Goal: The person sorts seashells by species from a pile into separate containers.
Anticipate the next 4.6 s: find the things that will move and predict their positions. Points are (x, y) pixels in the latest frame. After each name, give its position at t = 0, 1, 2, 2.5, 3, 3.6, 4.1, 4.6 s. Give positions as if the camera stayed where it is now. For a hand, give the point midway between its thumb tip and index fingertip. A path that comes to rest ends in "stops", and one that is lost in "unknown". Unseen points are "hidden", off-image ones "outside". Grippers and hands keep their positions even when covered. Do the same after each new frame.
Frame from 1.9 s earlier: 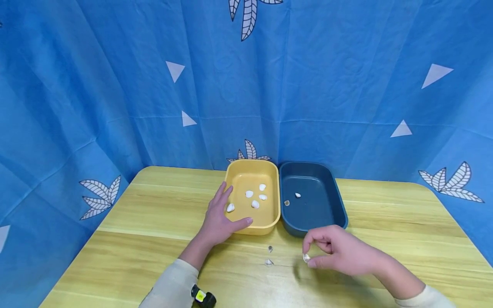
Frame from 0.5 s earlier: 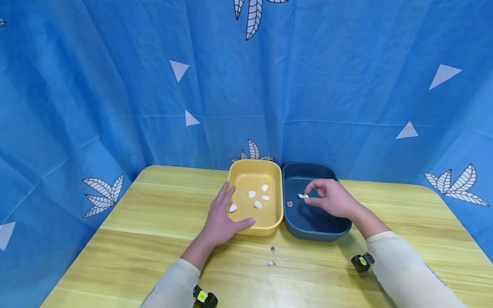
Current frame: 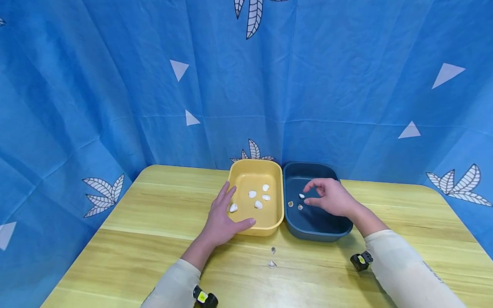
tiny grey-white seashell: (273, 250) (273, 250) (273, 250) (274, 252) (274, 255) (281, 252) (301, 219) (314, 195)
right hand: (306, 197) (285, 233) (272, 251) (274, 253) (276, 255) (283, 251) (303, 221) (316, 197)

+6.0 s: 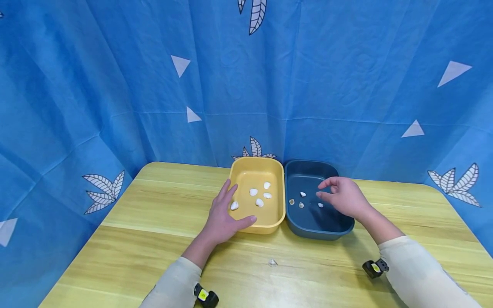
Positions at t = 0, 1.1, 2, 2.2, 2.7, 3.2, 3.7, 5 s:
right hand: (319, 191) (275, 254) (274, 262) stops

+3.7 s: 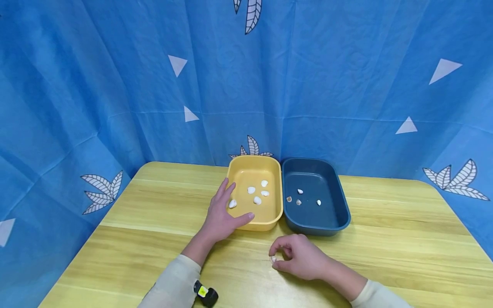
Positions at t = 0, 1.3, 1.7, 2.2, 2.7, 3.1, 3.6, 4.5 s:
small white seashell: (273, 258) (272, 262) (276, 260) (288, 238) (308, 199) (318, 183) (315, 177) (304, 189)
right hand: (272, 261) (272, 261) (276, 261) (289, 238) (309, 201) (318, 184) (316, 177) (315, 177)

